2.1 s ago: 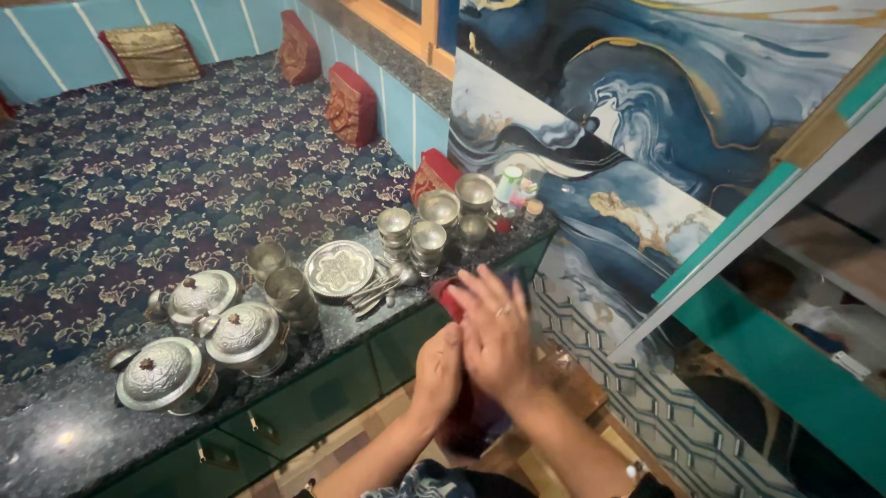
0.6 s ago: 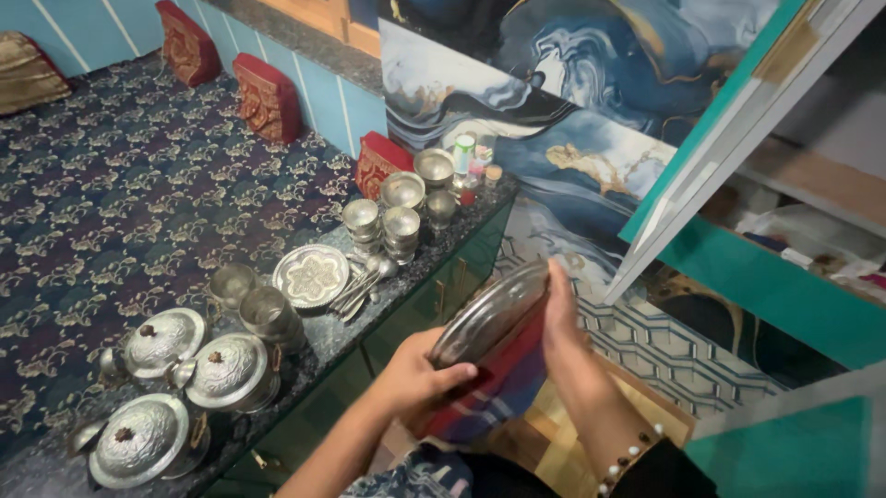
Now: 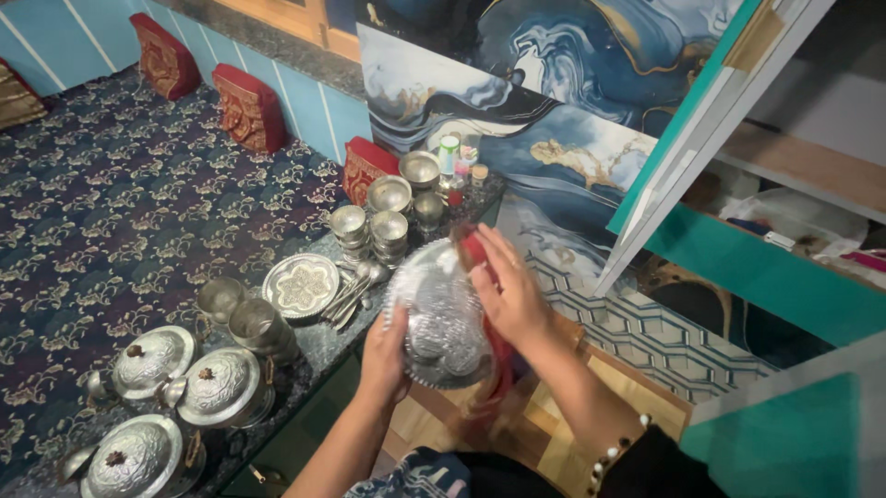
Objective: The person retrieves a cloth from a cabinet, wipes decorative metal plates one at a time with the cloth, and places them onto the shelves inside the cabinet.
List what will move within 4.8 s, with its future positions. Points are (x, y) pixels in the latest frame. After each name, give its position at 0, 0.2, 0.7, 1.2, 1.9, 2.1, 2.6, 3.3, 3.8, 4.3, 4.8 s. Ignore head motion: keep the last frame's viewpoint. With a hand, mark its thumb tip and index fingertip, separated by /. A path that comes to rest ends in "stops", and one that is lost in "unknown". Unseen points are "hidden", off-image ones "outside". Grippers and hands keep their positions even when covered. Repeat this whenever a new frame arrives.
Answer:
embossed silver plate: (440, 313) (422, 299) (445, 327) (443, 296) (425, 326) (469, 325) (448, 324) (447, 319) (453, 336) (426, 308) (468, 360)
red and blue striped cloth: (493, 339) (454, 346) (475, 373) (494, 360) (460, 354) (460, 377) (457, 379) (479, 358) (465, 278) (439, 350) (509, 347)
left hand: (404, 308)/(423, 304) (368, 305)/(392, 290) (415, 314)/(436, 322) (375, 301)/(400, 302) (391, 318)/(394, 299) (407, 317)/(418, 299) (399, 315)/(408, 296) (416, 325)/(408, 296) (412, 320)/(419, 300) (370, 312)/(382, 299) (430, 336)/(441, 314)
right hand: (475, 268)/(479, 233) (445, 327)/(442, 294) (473, 265)/(476, 237) (489, 292)/(489, 283) (454, 302)/(464, 278) (428, 317)/(443, 266) (462, 311)/(465, 280) (487, 281)/(499, 259) (463, 297)/(460, 252) (444, 353)/(421, 340) (432, 320)/(399, 308)

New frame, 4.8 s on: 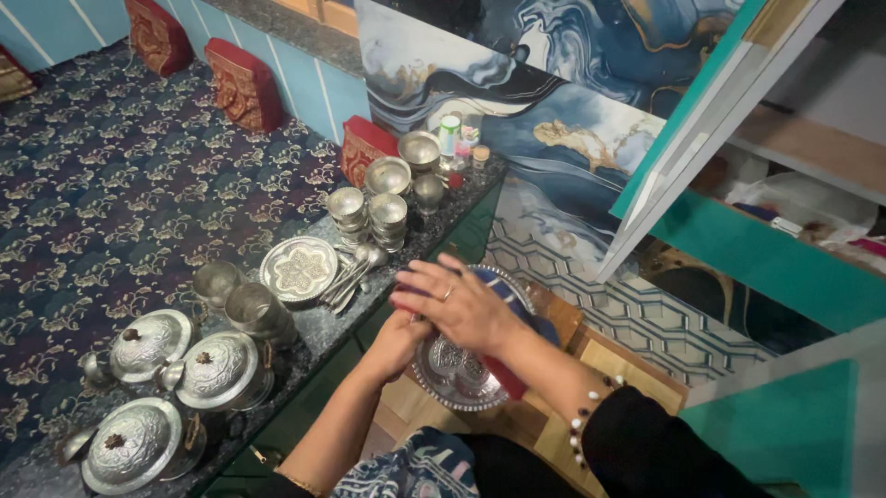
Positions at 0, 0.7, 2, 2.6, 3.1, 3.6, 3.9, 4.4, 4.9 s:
embossed silver plate: (468, 349) (461, 352) (463, 285) (578, 299) (748, 313) (796, 262) (811, 229) (851, 171) outside
red and blue striped cloth: (509, 339) (446, 292) (467, 360) (622, 403) (843, 447) (854, 377) (877, 339) outside outside
left hand: (429, 325)/(440, 302) (429, 335)/(440, 315) (420, 291)/(420, 270) (533, 293)/(529, 269) (707, 291)/(705, 269) (731, 230)/(735, 220) (743, 201)/(739, 191) (783, 156)/(776, 152) (829, 66)/(822, 64)
right hand: (431, 311)/(397, 298) (449, 309)/(442, 287) (493, 331)/(488, 320) (643, 343)/(624, 359) (819, 371)/(814, 352) (875, 309)/(861, 314) outside/(880, 282) outside outside

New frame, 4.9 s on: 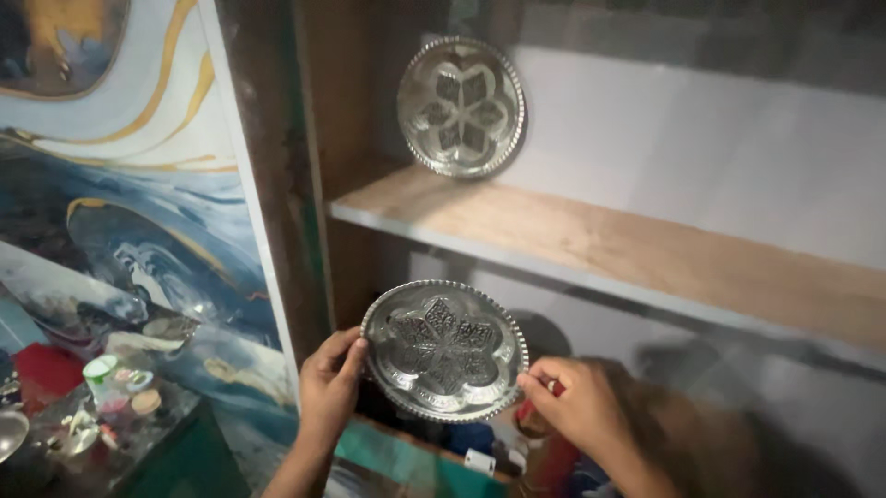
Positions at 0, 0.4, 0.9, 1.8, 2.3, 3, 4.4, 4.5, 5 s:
embossed silver plate: (444, 350) (477, 208) (501, 112) (508, 121) (511, 118) (511, 117) (515, 118) stops
red and blue striped cloth: (556, 457) (620, 359) (616, 295) stops
left hand: (361, 340)/(366, 331) (379, 200)/(380, 192) (435, 103)/(429, 101) (444, 113)/(438, 112) (448, 110)/(444, 110) (463, 106)/(471, 110) (456, 131)/(455, 127) (452, 132)/(452, 131) (452, 128)/(444, 129)
right hand: (521, 377)/(529, 379) (562, 248)/(574, 267) (565, 132)/(575, 145) (563, 140)/(579, 155) (565, 144)/(578, 148) (566, 152)/(573, 160) (567, 144)/(579, 155) (567, 143)/(578, 155) (564, 157)/(574, 161)

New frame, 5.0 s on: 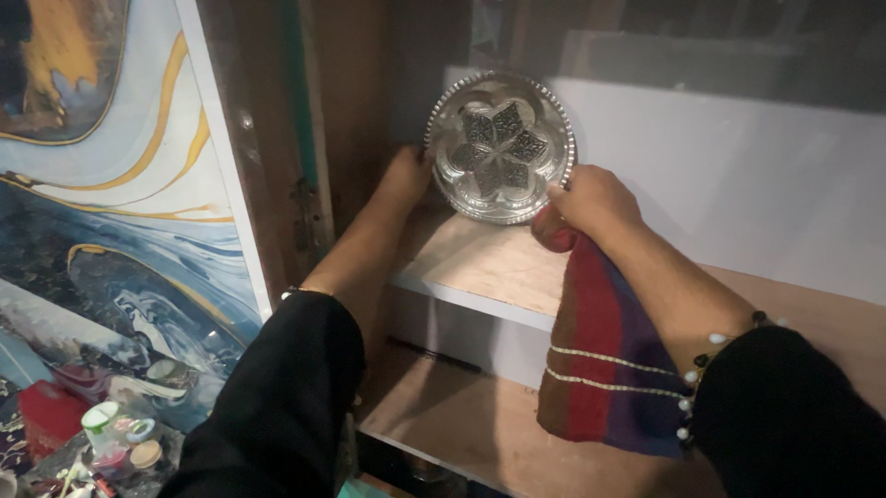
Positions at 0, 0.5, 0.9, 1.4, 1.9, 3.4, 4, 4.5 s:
red and blue striped cloth: (609, 346) (610, 346) (607, 346) (607, 343) (604, 335) outside outside outside
left hand: (431, 154)/(423, 153) (430, 146)/(422, 150) (427, 148)/(424, 147) (431, 143)/(423, 144) (432, 145)/(426, 146) outside outside outside
right hand: (550, 189)/(563, 191) (547, 184)/(569, 193) (550, 181)/(566, 193) (546, 178)/(569, 196) (544, 178)/(566, 201) outside outside outside

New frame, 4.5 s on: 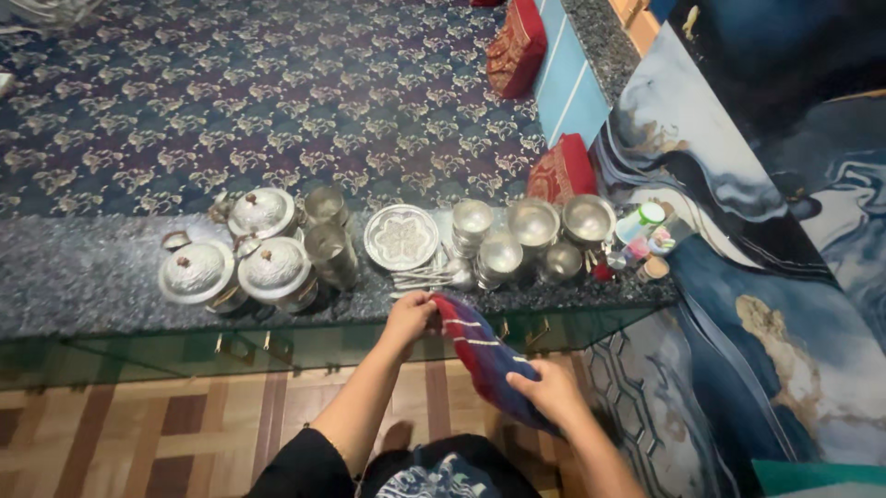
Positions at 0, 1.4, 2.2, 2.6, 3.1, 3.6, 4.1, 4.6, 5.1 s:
red and blue striped cloth: (491, 362) (508, 352) (503, 365) (503, 362) (536, 419) (503, 452) (505, 414) outside outside
embossed silver plate: (401, 237) (414, 249) (413, 242) (416, 225) (424, 285) (541, 433) (529, 406) outside outside
left hand: (434, 301)/(443, 303) (408, 277)/(395, 292) (402, 263)/(402, 275) (406, 238)/(404, 248) (416, 302)/(418, 291) (479, 389)/(496, 404) (470, 360)/(493, 382) (515, 470)/(510, 465) outside/(507, 478)
right hand: (512, 379)/(522, 371) (516, 351)/(529, 342) (522, 353)/(520, 357) (534, 357)/(527, 357) (589, 418)/(580, 408) (476, 489)/(492, 456) (500, 480)/(511, 452) (517, 483)/(526, 447) (552, 475)/(563, 455)

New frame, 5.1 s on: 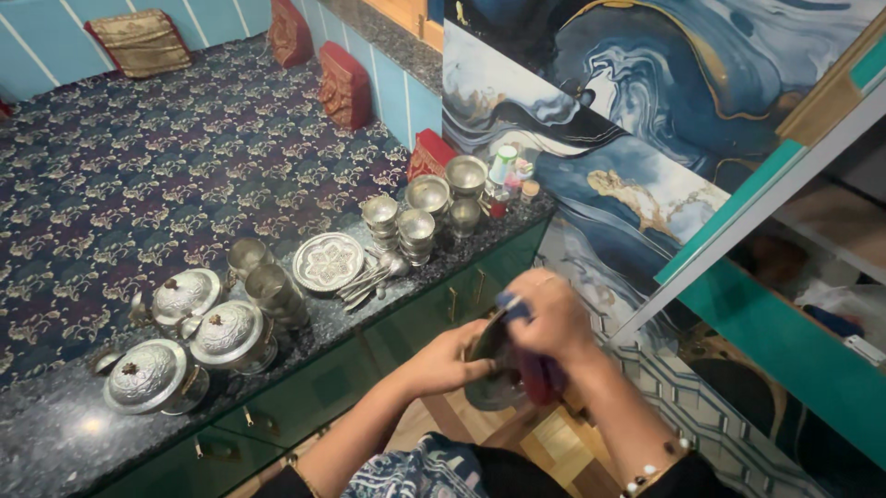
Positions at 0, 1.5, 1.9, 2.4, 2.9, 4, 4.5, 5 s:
red and blue striped cloth: (533, 357) (505, 281) (461, 336) (470, 361) (501, 380) (525, 353) (493, 354) (529, 317)
embossed silver plate: (494, 362) (490, 340) (487, 302) (473, 300) (470, 370) (480, 347) (469, 309) (470, 321)
left hand: (484, 360)/(496, 330) (466, 338)/(470, 301) (432, 304)/(444, 280) (429, 302)/(431, 278) (459, 350)/(471, 309) (456, 340)/(458, 318) (419, 310)/(433, 301) (416, 305)/(421, 285)
right hand: (520, 303)/(519, 286) (504, 302)/(502, 265) (465, 336)/(455, 316) (485, 351)/(472, 330) (482, 315)/(472, 287) (513, 316)/(527, 292) (507, 303)/(510, 300) (470, 310)/(483, 268)

